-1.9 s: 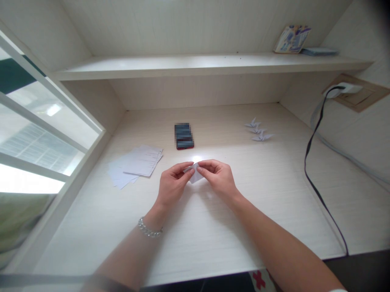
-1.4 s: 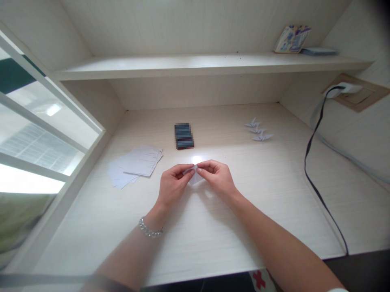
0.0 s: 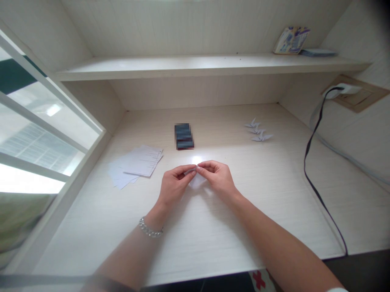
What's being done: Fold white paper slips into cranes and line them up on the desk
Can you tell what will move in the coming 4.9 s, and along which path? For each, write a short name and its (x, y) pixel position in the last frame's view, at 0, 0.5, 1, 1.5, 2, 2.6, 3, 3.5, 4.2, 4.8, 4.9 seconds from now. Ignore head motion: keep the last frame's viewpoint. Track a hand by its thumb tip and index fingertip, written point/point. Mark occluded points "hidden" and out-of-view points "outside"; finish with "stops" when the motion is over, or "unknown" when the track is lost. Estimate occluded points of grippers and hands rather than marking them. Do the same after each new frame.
white folded paper slip: (197, 178) (197, 178) (198, 172) (198, 172) (198, 173) (199, 171) (199, 172) (197, 180) (194, 172) (193, 168) (193, 168)
left hand: (196, 173)/(197, 167) (197, 173)/(197, 167) (199, 178)/(195, 169) (196, 173)/(191, 176) (193, 169)/(190, 176) (199, 177)/(194, 179) (199, 176)/(194, 177) (197, 175)/(196, 179) (194, 172)/(194, 173) (193, 168)/(191, 169) (192, 168)/(191, 168)
right hand: (198, 169)/(198, 167) (198, 169)/(198, 167) (202, 164)/(202, 163) (202, 164)/(202, 163) (202, 165)/(201, 164) (203, 164)/(203, 164) (203, 164)/(203, 164) (198, 170)/(198, 169) (196, 174)/(198, 163) (195, 172)/(199, 175) (195, 171)/(200, 175)

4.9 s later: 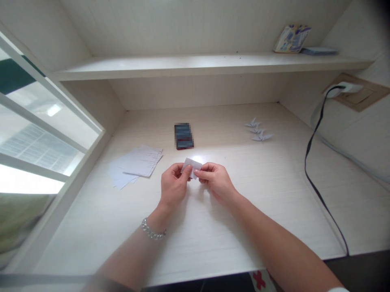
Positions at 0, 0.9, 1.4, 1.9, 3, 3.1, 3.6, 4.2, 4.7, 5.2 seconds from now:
white folded paper slip: (193, 168) (193, 168) (191, 167) (191, 166) (189, 174) (189, 175) (192, 176) (187, 172) (190, 167) (192, 174)
left hand: (192, 168)/(191, 168) (191, 167)/(191, 169) (190, 167)/(189, 168) (194, 171)/(192, 171) (193, 174)/(190, 176) (193, 174)/(190, 177) (191, 170)/(189, 174) (187, 167)/(185, 170) (187, 168)/(184, 167) (192, 174)/(190, 169)
right hand: (195, 171)/(200, 175) (206, 159)/(201, 166) (196, 167)/(197, 176) (193, 173)/(197, 179) (193, 174)/(198, 178) (194, 171)/(198, 175) (197, 168)/(199, 172) (190, 176)/(194, 184) (194, 175)/(199, 182) (197, 170)/(197, 173)

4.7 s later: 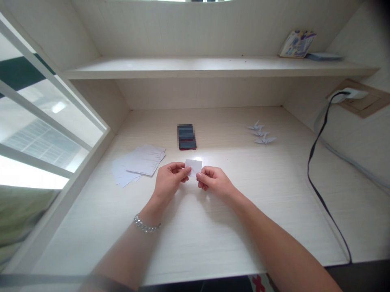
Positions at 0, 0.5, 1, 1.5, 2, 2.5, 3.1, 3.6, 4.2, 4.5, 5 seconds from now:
white folded paper slip: (194, 167) (196, 174) (196, 180) (197, 179) (196, 176) (198, 178) (196, 178) (195, 178) (195, 179) (195, 174) (199, 168)
left hand: (190, 168)/(188, 167) (196, 174)/(193, 169) (194, 172)/(192, 175) (197, 174)/(195, 174) (193, 170)/(191, 171) (197, 172)/(196, 170) (195, 171)/(193, 169) (193, 169)/(191, 172) (193, 169)/(191, 173) (191, 166)/(190, 169) (196, 170)/(196, 173)
right hand: (197, 175)/(202, 182) (201, 170)/(200, 174) (201, 173)/(200, 176) (201, 173)/(200, 175) (202, 169)/(204, 173) (201, 172)/(200, 174) (201, 174)/(198, 177) (201, 174)/(203, 177) (205, 175)/(205, 177) (204, 171)/(203, 170) (204, 168)/(203, 167)

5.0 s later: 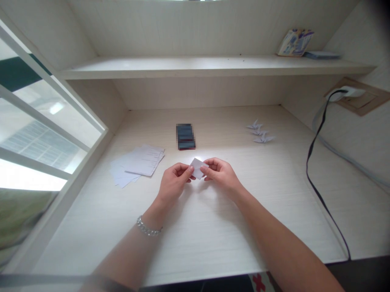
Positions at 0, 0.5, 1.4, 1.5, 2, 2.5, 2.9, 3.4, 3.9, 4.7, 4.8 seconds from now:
white folded paper slip: (198, 168) (197, 170) (194, 181) (194, 181) (192, 181) (193, 184) (193, 184) (194, 182) (194, 179) stops
left hand: (194, 170)/(194, 173) (194, 171)/(194, 171) (193, 176)/(195, 175) (193, 176)/(195, 174) (189, 176)/(191, 173) (189, 177)/(192, 177) (191, 177)/(192, 175) (189, 174)/(192, 170) (189, 168)/(192, 164) stops
right hand: (203, 168)/(202, 167) (200, 171)/(200, 167) (198, 176)/(195, 175) (199, 176)/(195, 175) (198, 178)/(193, 172) (199, 176)/(193, 176) (196, 179)/(194, 178) (196, 178)/(195, 176) stops

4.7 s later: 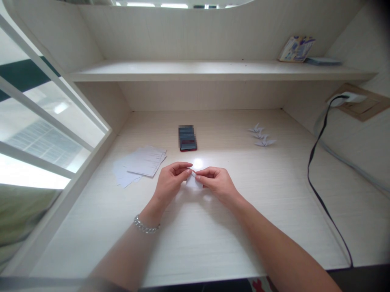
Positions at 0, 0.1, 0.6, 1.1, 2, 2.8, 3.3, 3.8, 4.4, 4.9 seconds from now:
white folded paper slip: (193, 179) (193, 179) (194, 181) (193, 182) (193, 180) (192, 182) (190, 180) (185, 178) (192, 182) (186, 176)
left hand: (193, 171)/(193, 166) (193, 171)/(193, 165) (195, 172)/(193, 167) (196, 175)/(193, 170) (190, 168)/(191, 165) (194, 173)/(190, 168) (192, 172)/(184, 165) (185, 167)/(176, 162) (194, 173)/(187, 166) (185, 166)/(174, 160)
right hand: (198, 177)/(195, 175) (198, 177)/(195, 175) (197, 177)/(196, 175) (197, 178)/(196, 176) (197, 178)/(197, 175) (194, 178)/(194, 178) (193, 180)/(195, 186) (196, 177)/(196, 181) (197, 178)/(195, 182) (202, 182)/(201, 185)

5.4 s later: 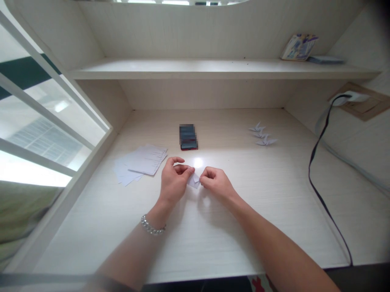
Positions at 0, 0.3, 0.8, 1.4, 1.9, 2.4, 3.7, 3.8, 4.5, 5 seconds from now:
white folded paper slip: (194, 179) (189, 174) (200, 183) (208, 176) (192, 172) (195, 178) (197, 180) stops
left hand: (195, 170)/(185, 162) (188, 165)/(179, 159) (195, 179)/(198, 182) (189, 178)/(190, 180) (195, 169)/(195, 170) (201, 178)/(197, 170) (199, 177)/(199, 176) stops
right hand: (202, 180)/(204, 183) (202, 175)/(202, 178) (205, 176)/(203, 179) (210, 170)/(211, 173) (199, 176)/(198, 179) (201, 171)/(201, 172) (205, 176)/(202, 172) stops

